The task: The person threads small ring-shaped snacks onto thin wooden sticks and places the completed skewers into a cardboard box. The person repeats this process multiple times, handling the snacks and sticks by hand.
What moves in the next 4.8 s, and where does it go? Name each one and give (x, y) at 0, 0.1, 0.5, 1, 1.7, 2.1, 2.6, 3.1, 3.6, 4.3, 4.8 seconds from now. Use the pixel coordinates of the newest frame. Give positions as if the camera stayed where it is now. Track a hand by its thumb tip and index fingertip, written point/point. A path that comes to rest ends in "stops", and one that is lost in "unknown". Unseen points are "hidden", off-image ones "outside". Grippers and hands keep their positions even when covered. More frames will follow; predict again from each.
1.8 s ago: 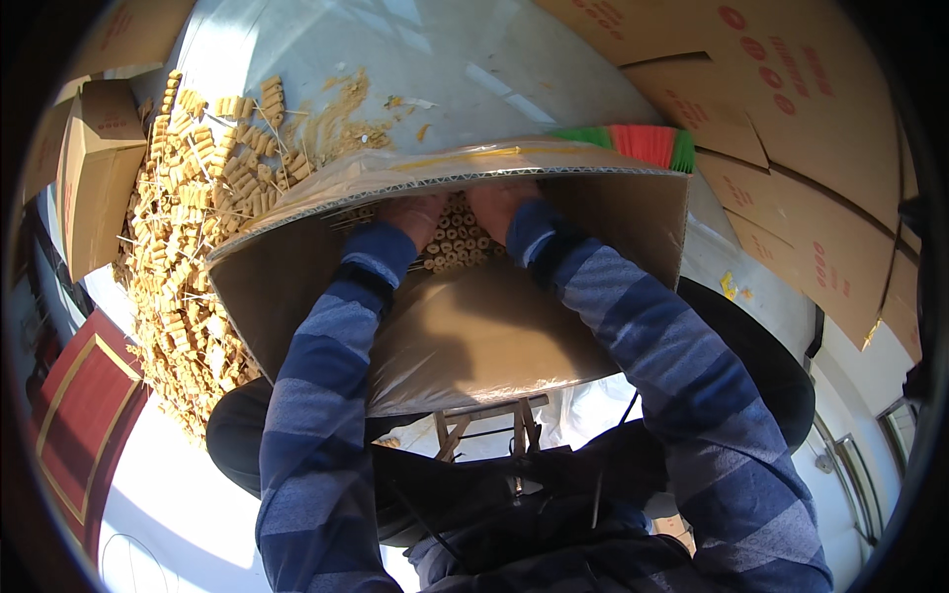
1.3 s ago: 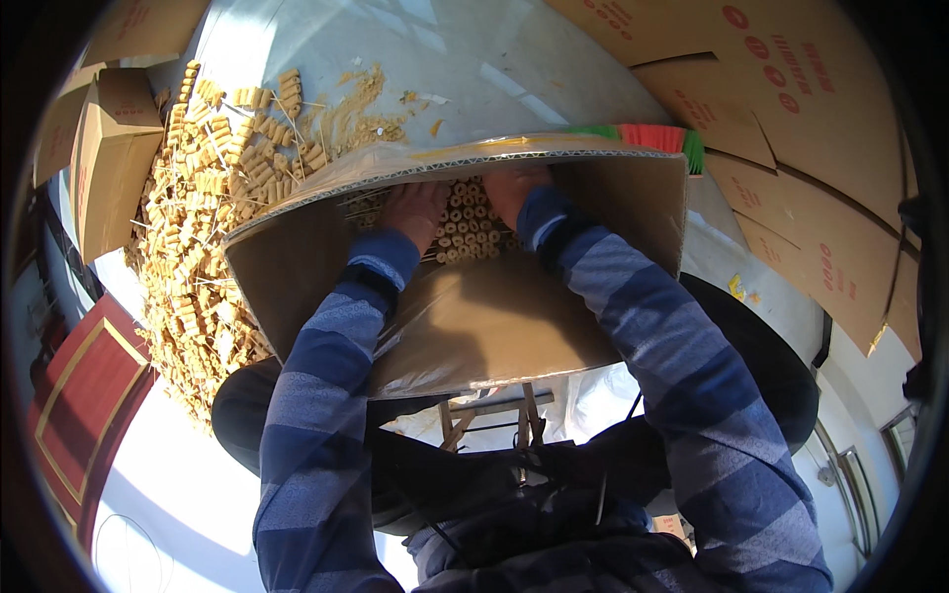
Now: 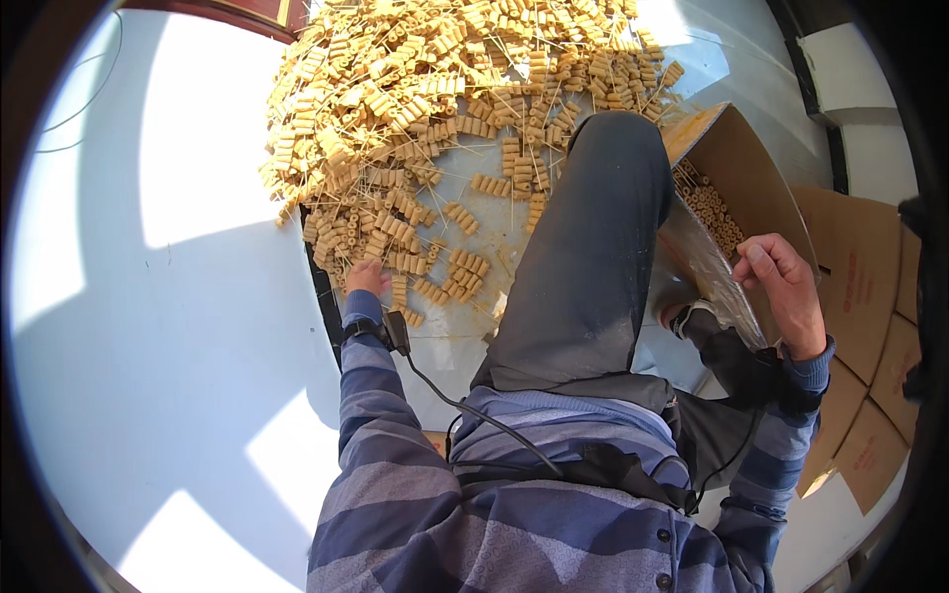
bunch of ring snack skewers: hidden hidden hidden hidden (382, 110) (390, 97) (384, 108) (377, 164) (413, 139) (583, 180) (586, 147)
left hand: (376, 257)/(379, 258) (383, 275)/(384, 273) (318, 198)/(328, 211) (367, 173)/(386, 174) (358, 133)/(380, 136) (352, 128)/(372, 118) (364, 144)/(377, 144) (425, 200)/(438, 211) (459, 204)/(483, 219) (587, 337)/(601, 340) (555, 297)/(535, 309)
right hand: (755, 249)/(742, 254) (725, 259)/(715, 262) (659, 251)/(656, 253) (657, 261)/(653, 267) (649, 273)/(649, 275) (646, 275)/(648, 278) (640, 278)/(640, 280) (636, 290)/(636, 287) (573, 277)/(562, 262) (552, 303)/(541, 315) (572, 284)/(564, 255)

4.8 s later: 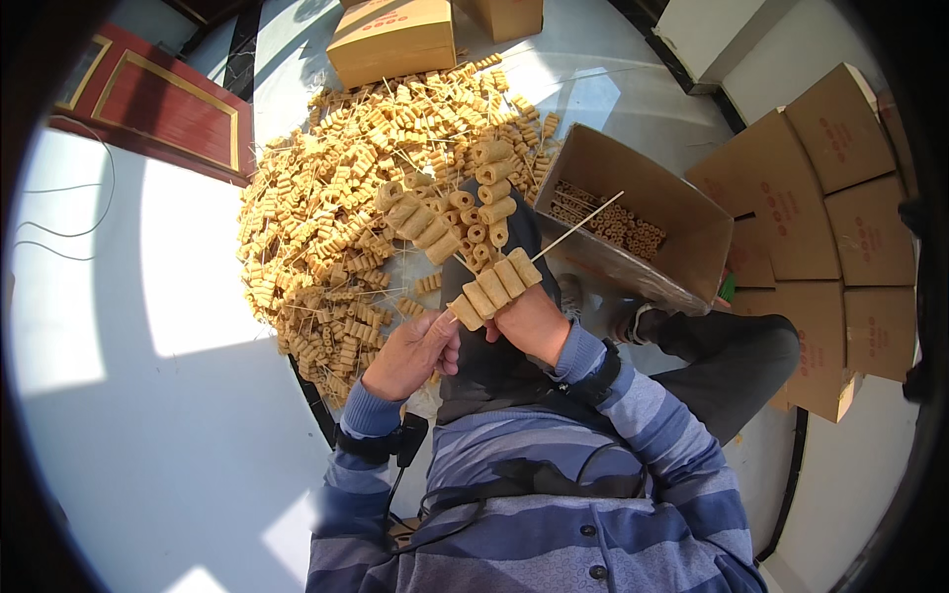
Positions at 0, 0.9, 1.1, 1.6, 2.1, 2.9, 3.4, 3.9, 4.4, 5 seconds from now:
bunch of ring snack skewers: (457, 212) (411, 289) (463, 222) (479, 247) (505, 247) (468, 254) (457, 267) (442, 248) (453, 269) (469, 268)
single ring snack skewer: (495, 288) (367, 258) (273, 250) hidden hidden hidden hidden hidden hidden hidden
left hand: (462, 326)/(457, 344) (374, 286)/(369, 264) (280, 272)/(265, 256) (364, 251)/(406, 237) (439, 257)/(485, 233) (410, 275)/(457, 223) (412, 281)/(446, 240) (392, 263)/(420, 214) (403, 271)/(450, 225) (415, 274)/(463, 224)
right hand: (484, 319)/(467, 297) (468, 316)/(477, 306) (490, 289)/(491, 316) (506, 305)/(488, 343) (509, 315)/(491, 350) (524, 314)/(516, 340) (524, 302)/(518, 316) (547, 317)/(536, 330) (537, 338)/(532, 347) (536, 331)/(540, 328)

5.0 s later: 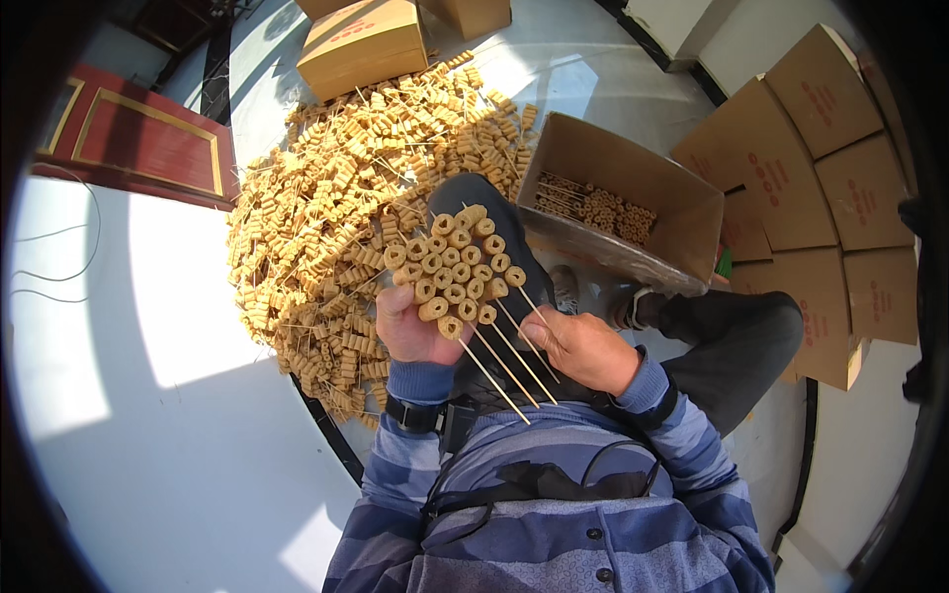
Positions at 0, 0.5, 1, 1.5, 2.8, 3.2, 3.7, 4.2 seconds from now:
bunch of ring snack skewers: (452, 273) (459, 288) (454, 259) (517, 195) (573, 224) (593, 224) hidden hidden
left hand: (397, 285)/(442, 228) (407, 293)/(475, 238) (423, 285)/(456, 218) (513, 223)/(503, 163) (465, 194)/(447, 165) (481, 194)/(479, 160) (368, 285)/(383, 276) (347, 269)/(358, 265)
right hand: (528, 330)/(532, 326) (520, 364)/(516, 373) (454, 340)/(495, 215) (518, 256)/(538, 167) (550, 248)/(556, 212) (552, 253)/(551, 227) (589, 208)/(590, 193) (622, 209)/(619, 194)

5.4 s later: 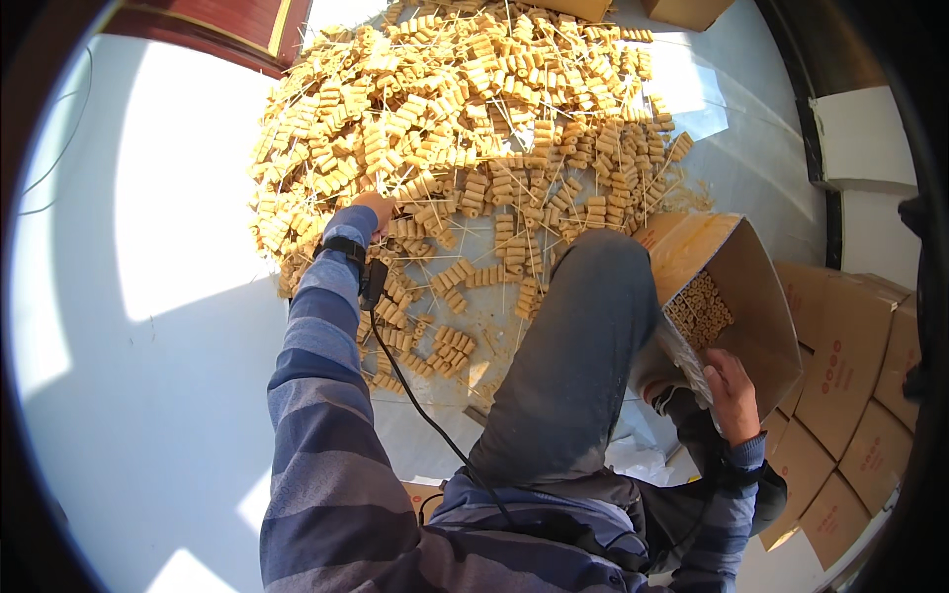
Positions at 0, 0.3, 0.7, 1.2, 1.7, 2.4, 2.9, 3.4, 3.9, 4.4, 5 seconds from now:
bunch of ring snack skewers: (397, 166) (397, 218) (437, 269) (687, 314) (659, 326) (655, 356) (688, 442) (693, 428) (677, 440) (668, 457) (637, 430)
left hand: (390, 200)/(381, 221) (398, 272)/(409, 295) (457, 400)/(478, 428) (503, 383)/(511, 381) (467, 299)/(468, 310) (591, 434)/(594, 430) (625, 455)/(670, 389) (657, 461)/(688, 401) (600, 431)/(657, 385) (630, 485)/(706, 404) (611, 461)/(679, 382)
right hand: (713, 373)/(715, 357) (704, 367)/(696, 344) (485, 433)/(473, 390) (643, 376)/(610, 387) (634, 385)/(605, 397) (621, 428)/(597, 430) (657, 484)/(632, 475) (659, 473)/(631, 456) (676, 491)/(624, 510) (654, 490)/(601, 530) (670, 458)/(654, 442)

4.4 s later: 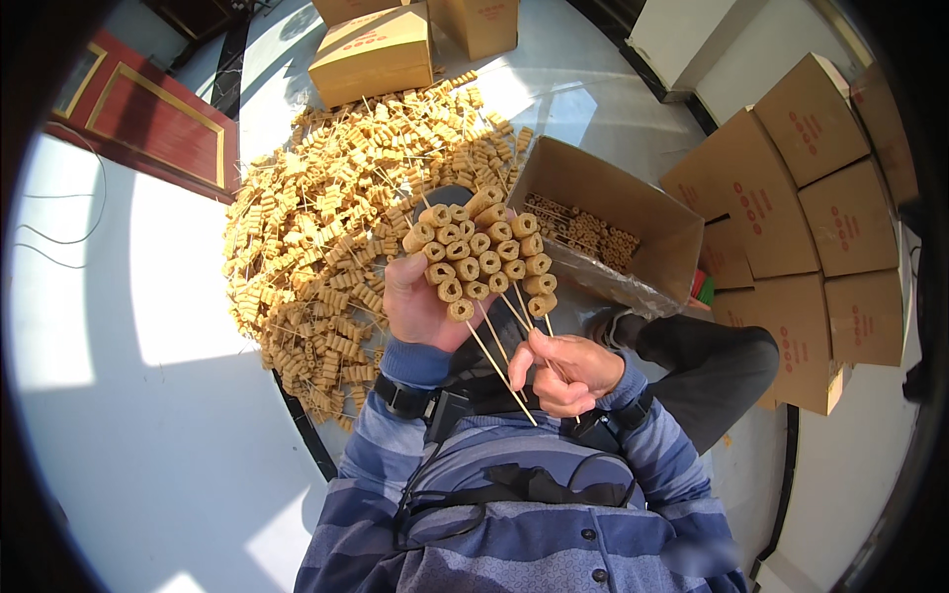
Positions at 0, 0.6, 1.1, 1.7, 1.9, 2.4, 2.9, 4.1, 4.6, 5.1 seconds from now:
bunch of ring snack skewers: (479, 255) (470, 268) (483, 273) (490, 257) (487, 242) (524, 198) (596, 188) (593, 229) (584, 227) (553, 218)
left hand: (417, 251)/(476, 204) (417, 259)/(470, 216) (428, 261)/(497, 224) (460, 266)/(491, 211) (471, 258)/(493, 205) (509, 213)/(527, 174) (523, 177)/(504, 153) (536, 234)/(536, 219) (521, 258)/(524, 239) (523, 254)/(515, 255)
right hand: (538, 326)/(509, 384) (544, 300)/(537, 307) (532, 328)/(504, 373) (494, 312)/(532, 225) (482, 301)/(522, 219) (513, 247)/(561, 178) (592, 215)/(620, 159) (601, 249)/(608, 208) (590, 247)/(599, 205) (559, 240)/(565, 196)

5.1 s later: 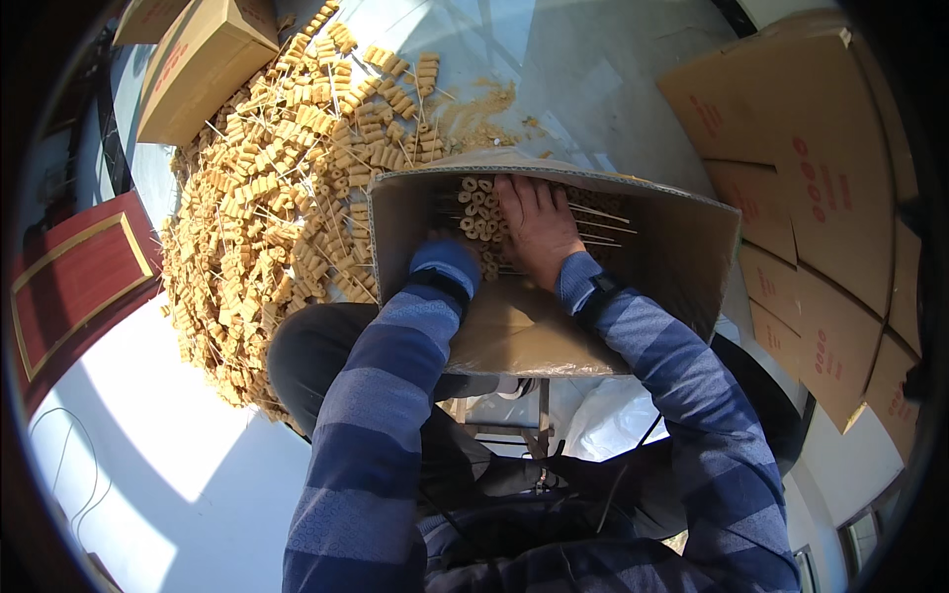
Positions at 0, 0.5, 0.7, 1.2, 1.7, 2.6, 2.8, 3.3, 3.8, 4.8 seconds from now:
bunch of ring snack skewers: (492, 212) (470, 208) (468, 208) (469, 211) (470, 207) (466, 211) (468, 214) stops
left hand: (467, 258)/(461, 251) (476, 265)/(470, 254) (478, 260)/(471, 242) (479, 259)/(471, 240) (483, 262)/(473, 223) (477, 224)/(471, 193) (477, 224)/(472, 195) (487, 242)/(476, 202) (472, 230)/(471, 195) (474, 255)/(471, 192)
right hand: (510, 236)/(503, 174) (480, 224)/(472, 175) (481, 224)/(470, 175) (483, 228)/(473, 180) (505, 217)/(484, 188) (493, 200)/(490, 191) (525, 201)/(522, 193) (517, 195)/(517, 193) (511, 193)/(510, 181) (481, 185)/(495, 169)

